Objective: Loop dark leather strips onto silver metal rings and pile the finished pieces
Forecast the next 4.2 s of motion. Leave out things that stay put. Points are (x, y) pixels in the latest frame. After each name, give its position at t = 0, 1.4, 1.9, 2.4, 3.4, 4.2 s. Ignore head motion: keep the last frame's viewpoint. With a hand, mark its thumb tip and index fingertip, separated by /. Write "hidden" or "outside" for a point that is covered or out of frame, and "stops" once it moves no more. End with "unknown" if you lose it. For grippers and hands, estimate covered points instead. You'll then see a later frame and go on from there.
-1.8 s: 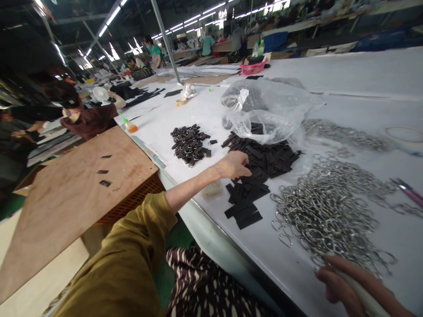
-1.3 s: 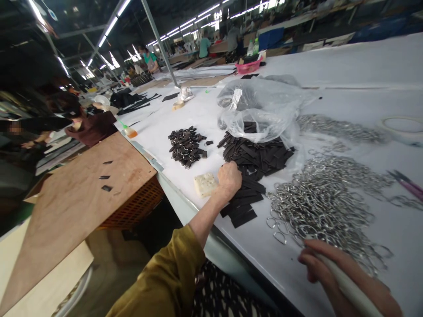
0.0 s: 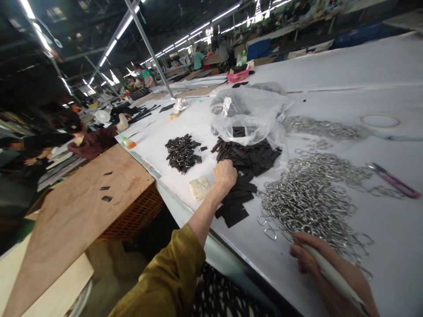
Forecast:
white-handled awl: (330, 275) hidden hidden (295, 237) (297, 247) (288, 247)
short dark leather strip: hidden (162, 181) (106, 191) (114, 189) stops
left hand: (230, 170)/(234, 170) (157, 186)/(157, 185) (124, 187)/(128, 187) (237, 192)/(234, 178) (253, 192)/(246, 177) (257, 153)/(258, 152)

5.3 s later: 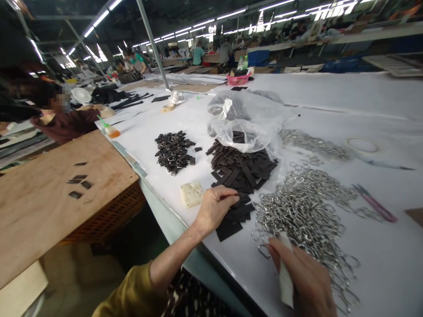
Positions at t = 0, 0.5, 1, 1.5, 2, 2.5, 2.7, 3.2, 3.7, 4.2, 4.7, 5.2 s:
white-handled awl: (286, 269) (284, 274) (286, 278) (283, 270) (280, 270) (280, 273) (282, 273) (284, 279) stops
short dark leather strip: hidden (187, 215) (134, 190) (80, 166) stops
short dark leather strip: hidden hidden hidden hidden hidden hidden hidden (149, 179) (118, 179) (80, 178) stops
bunch of dark leather strips: (235, 217) (235, 217) (235, 217) (235, 217) (235, 217) (235, 217) (235, 217) (235, 217) (235, 217) (230, 211) (235, 199) (234, 191)
left hand: (238, 197)/(241, 197) (178, 211)/(180, 215) (117, 161)/(116, 171) (236, 180)/(240, 179) (229, 183)/(235, 186) (230, 172)/(235, 173) (227, 167)/(231, 168) (145, 183)/(145, 185) unknown
right hand: (274, 252)/(268, 241) (262, 262)/(267, 241) (264, 256)/(269, 237) (263, 252)/(269, 236) (260, 251)/(266, 237) (261, 251)/(267, 238) (261, 253)/(267, 238) (265, 259)/(267, 241) (263, 253)/(265, 239) stops

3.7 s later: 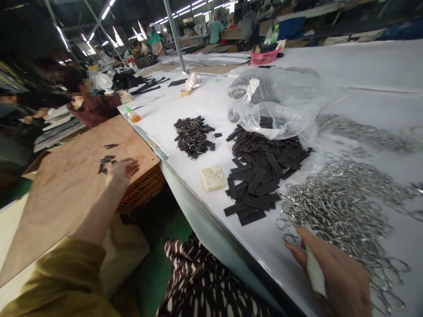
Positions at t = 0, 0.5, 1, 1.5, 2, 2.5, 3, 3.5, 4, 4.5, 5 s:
white-handled awl: (315, 267) (318, 269) (319, 271) (316, 269) (316, 267) (316, 266) (318, 267) (325, 268) (328, 269) (374, 285) (292, 265)
short dark leather strip: (143, 160) (111, 157) stops
bunch of dark leather strips: (252, 200) (255, 198) (261, 187) (261, 179) (262, 167) (261, 169) (261, 169) (258, 174) (252, 174) stops
dark leather strip: hidden hidden hidden hidden hidden hidden hidden hidden (278, 199) (276, 198) (249, 224)
right hand: (292, 243)/(297, 230) (293, 244)/(299, 231) (293, 246)/(297, 231) (292, 245)/(294, 232) (291, 242)/(297, 229) (291, 242)/(297, 230) (297, 245)/(304, 226) (300, 243)/(303, 230) (305, 245)/(311, 235) (327, 244)/(327, 234) (291, 256)/(283, 243)

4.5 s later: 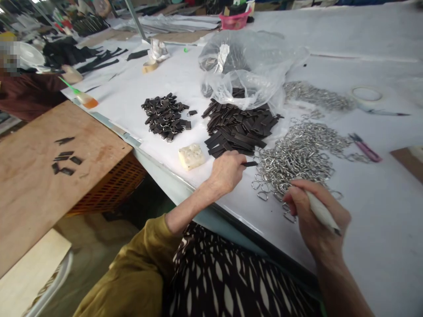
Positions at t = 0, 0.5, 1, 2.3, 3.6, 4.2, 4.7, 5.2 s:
white-handled awl: (321, 211) (265, 215) (273, 212) (241, 208) (236, 193) (235, 187) (233, 187) (231, 187)
dark leather strip: (250, 164) (228, 191) (232, 195) (212, 183) (210, 180) (211, 180) (210, 181) (207, 180)
silver metal ring: hidden (259, 193) (260, 189) (213, 179) (209, 184) (209, 182) (207, 183) hidden
left hand: (242, 167)/(244, 170) (233, 192)/(236, 191) (234, 199)/(240, 196) (214, 185)/(218, 178) (216, 185)/(218, 182) (213, 183)/(220, 182) (215, 185)/(222, 184) (212, 182)/(218, 185)
right hand: (290, 191)/(290, 184) (264, 208)/(257, 200) (267, 202)/(259, 195) (232, 197)/(221, 194) (218, 184)/(221, 180) (217, 181)/(219, 176) (215, 182)/(219, 179) (213, 183)/(217, 180)

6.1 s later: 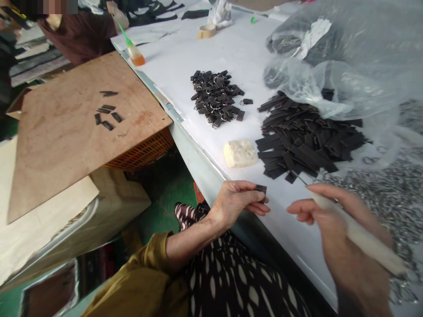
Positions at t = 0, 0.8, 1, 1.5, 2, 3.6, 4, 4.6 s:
white-handled awl: (354, 231) (287, 170) (281, 166) (272, 163) (302, 173) (305, 180) (307, 187) (311, 199)
dark leather strip: (261, 190) (228, 170) (227, 169) (228, 169) (230, 171) (235, 177) stops
left hand: (271, 195)/(268, 199) (233, 170)/(234, 174) (232, 169)/(230, 172) (232, 170)/(233, 174) (234, 171)/(235, 177) (239, 176)/(236, 180) (237, 176)/(235, 181) (236, 179)/(235, 182)
right hand: (309, 202)/(307, 191) (255, 157)/(257, 163) (252, 157)/(253, 162) (246, 156)/(249, 159) (267, 168)/(270, 167) (263, 176)/(266, 180) unknown

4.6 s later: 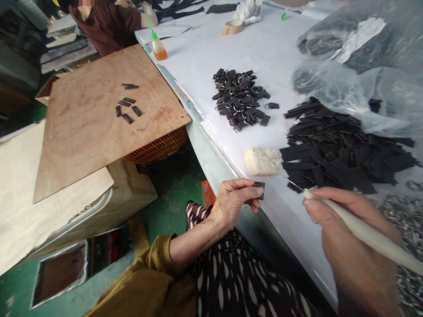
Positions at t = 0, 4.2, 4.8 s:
white-handled awl: (360, 229) (372, 251) (363, 224)
dark leather strip: (259, 189) (213, 89) hidden
left hand: (264, 190)/(261, 194) (212, 87)/(207, 84) (293, 204)/(292, 208)
right hand: (305, 202)/(311, 193) (331, 225)/(335, 214) (346, 211)/(345, 200)

